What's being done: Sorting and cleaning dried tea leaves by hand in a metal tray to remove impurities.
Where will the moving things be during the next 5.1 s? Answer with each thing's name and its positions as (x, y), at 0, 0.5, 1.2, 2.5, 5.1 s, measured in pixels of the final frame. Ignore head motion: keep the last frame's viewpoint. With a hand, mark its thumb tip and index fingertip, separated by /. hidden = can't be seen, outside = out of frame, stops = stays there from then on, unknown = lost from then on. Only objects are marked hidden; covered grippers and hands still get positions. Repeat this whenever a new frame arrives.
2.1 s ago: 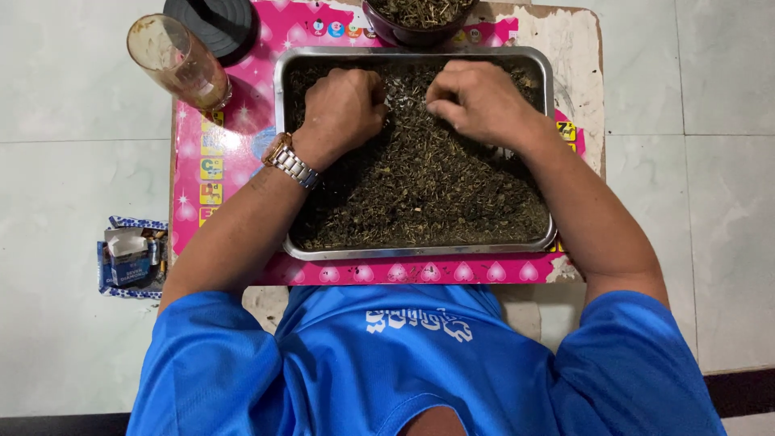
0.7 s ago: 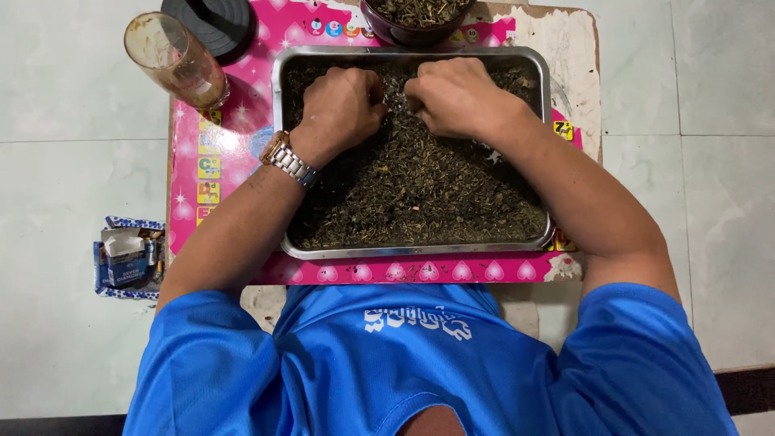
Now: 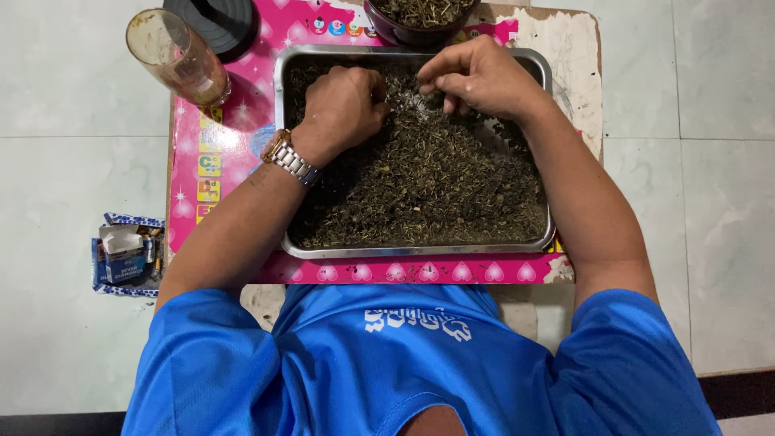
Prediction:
left hand: (379, 107)/(376, 102) (381, 106)/(376, 99) (381, 102)/(378, 96) outside unknown
right hand: (436, 84)/(418, 81) (424, 97)/(421, 92) (425, 96)/(432, 96) (430, 124)/(436, 121) (419, 124)/(418, 112)

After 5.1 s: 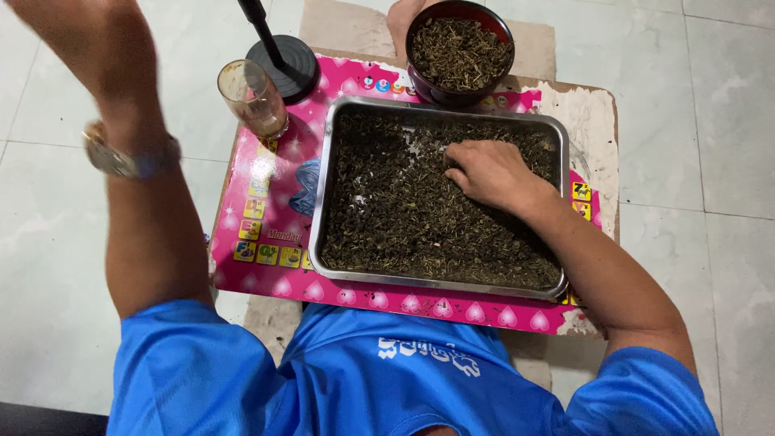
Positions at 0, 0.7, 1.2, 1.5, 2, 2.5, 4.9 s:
right hand: (447, 172)/(447, 162) (467, 139)/(466, 139) (458, 160)/(463, 157) (465, 159)/(463, 154) (459, 151)/(462, 152) (466, 128)/(465, 136) (441, 180)/(448, 178)

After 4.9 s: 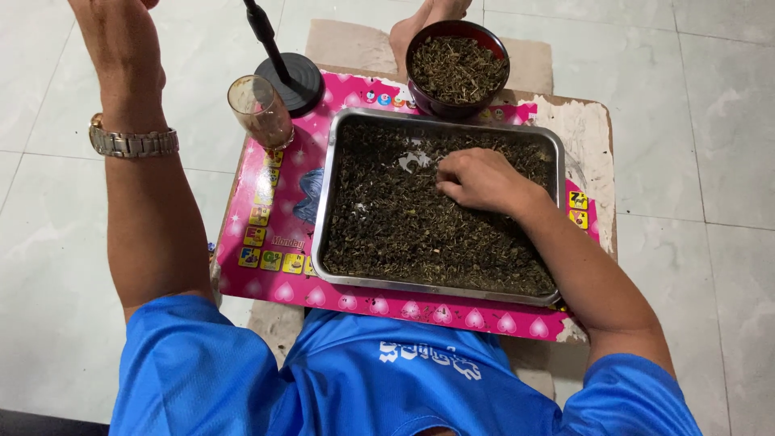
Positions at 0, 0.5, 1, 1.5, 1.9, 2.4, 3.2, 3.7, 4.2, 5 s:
left hand: (136, 1)/outside (396, 190)/(402, 150) (418, 172)/(417, 170) (422, 165)/(419, 162) (419, 146)/(422, 150) (428, 166)/(433, 164) (428, 156)/(425, 152) (416, 179)/(405, 168) (418, 176)/(413, 173) (421, 174)/(421, 170)
right hand: (440, 187)/(446, 185) (441, 178)/(442, 166) (448, 170)/(454, 167) (447, 169)/(448, 161) (448, 171)/(446, 159) (451, 169)/(445, 159) (451, 150)/(448, 150) (445, 121)/(446, 99) (439, 180)/(436, 171) (437, 168)/(448, 169)

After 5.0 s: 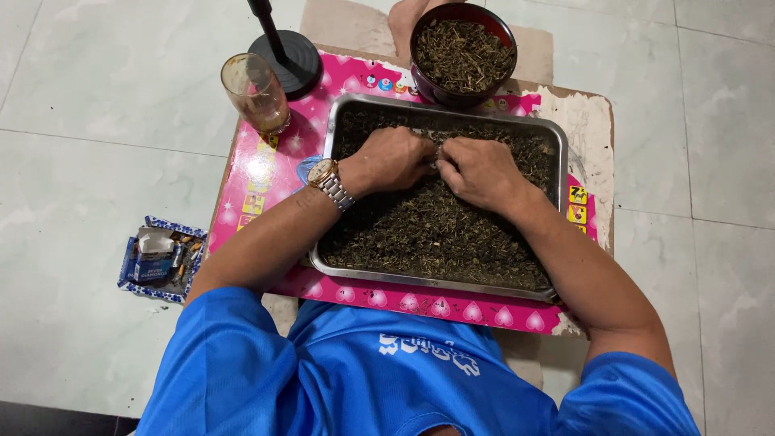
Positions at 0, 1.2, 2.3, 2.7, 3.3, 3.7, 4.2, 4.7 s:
left hand: (423, 166)/(422, 162) (420, 105)/(425, 112) (423, 166)/(432, 152) (415, 166)/(421, 160) (431, 41)/(421, 60) (398, 162)/(415, 150) (399, 154)/(407, 148) (416, 162)/(411, 152)
right hand: (439, 161)/(450, 163) (464, 155)/(464, 144) (454, 164)/(446, 152) (455, 156)/(451, 151) (459, 161)/(461, 155) (485, 95)/(483, 94) (442, 159)/(444, 148) (454, 153)/(454, 150)

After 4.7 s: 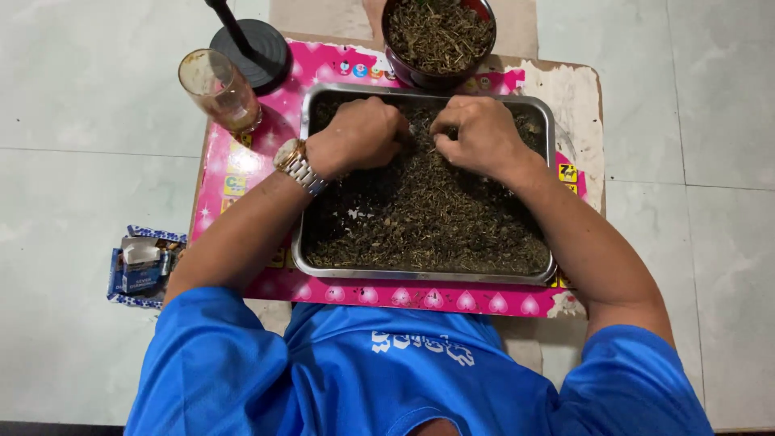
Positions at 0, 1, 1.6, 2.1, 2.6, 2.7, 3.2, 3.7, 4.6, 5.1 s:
left hand: (398, 150)/(393, 139) (410, 144)/(416, 141) (403, 145)/(403, 142) (429, 10)/(415, 37) (382, 186)/(392, 171) (379, 181)/(392, 165) (412, 148)/(415, 134) (401, 144)/(403, 139) (408, 106)/(406, 105) (409, 47)/(416, 59)
right hand: (437, 137)/(437, 135) (422, 147)/(419, 143) (426, 146)/(425, 142) (466, 139)/(464, 130) (444, 158)/(436, 148) (457, 136)/(449, 133) (464, 138)/(456, 125) (504, 133)/(502, 120) (474, 141)/(468, 131) (491, 147)/(478, 147)

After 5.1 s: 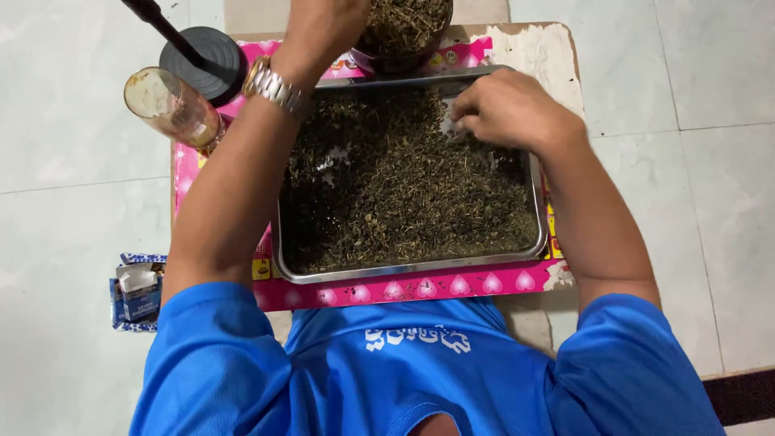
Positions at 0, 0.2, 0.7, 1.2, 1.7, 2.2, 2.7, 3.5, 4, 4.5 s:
left hand: (357, 32)/(366, 44) (354, 56)/(366, 67) (367, 116)/(366, 116) (370, 105)/(373, 105) (376, 105)/(374, 104) (384, 123)/(391, 123) (388, 50)/(396, 60) (393, 167)/(401, 125) (354, 130)/(363, 125) (369, 146)/(365, 136)
right hand: (462, 124)/(450, 126) (447, 112)/(442, 102) (413, 133)/(401, 110) (415, 137)/(404, 113) (415, 138)/(406, 115) (416, 136)/(403, 113) (421, 124)/(409, 96) (425, 154)/(406, 125) (437, 108)/(425, 86) (463, 110)/(461, 109)

